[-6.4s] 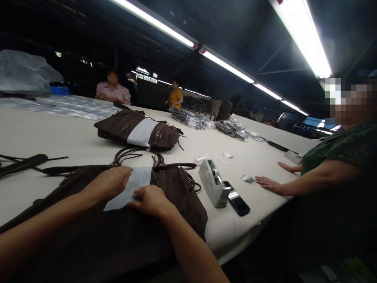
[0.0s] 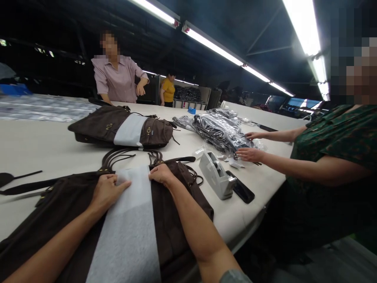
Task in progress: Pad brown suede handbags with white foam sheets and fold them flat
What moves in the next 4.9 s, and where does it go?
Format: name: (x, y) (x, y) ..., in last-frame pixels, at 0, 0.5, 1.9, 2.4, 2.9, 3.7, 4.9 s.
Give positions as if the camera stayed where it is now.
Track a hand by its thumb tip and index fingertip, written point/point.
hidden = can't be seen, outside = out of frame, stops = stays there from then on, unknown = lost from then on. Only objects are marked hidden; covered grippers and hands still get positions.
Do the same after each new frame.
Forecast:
white foam sheet: (128, 222) (128, 233) (131, 220) (131, 227) (132, 234) (127, 243) (137, 209)
right hand: (147, 180)/(147, 177) (143, 180)/(147, 183) (151, 198)/(154, 186) unknown

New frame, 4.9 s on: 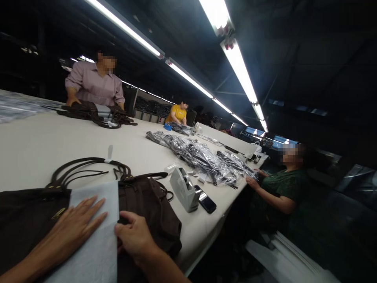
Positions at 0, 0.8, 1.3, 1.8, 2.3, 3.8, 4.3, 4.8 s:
white foam sheet: (91, 234) (91, 233) (91, 234) (91, 232) (104, 233) (82, 267) (79, 268) (76, 269)
left hand: (92, 224)/(104, 215) (95, 207)/(81, 197) (88, 199)/(71, 196) (86, 200)/(80, 202) (99, 215)/(98, 224) (93, 198)/(89, 207) unknown
right hand: (109, 226)/(117, 214) (110, 193)/(111, 195) (117, 185)/(116, 189) (103, 193)/(110, 192) (116, 162)/(120, 166) (106, 210)/(111, 212) (103, 211)/(115, 214) (104, 216)/(117, 220)

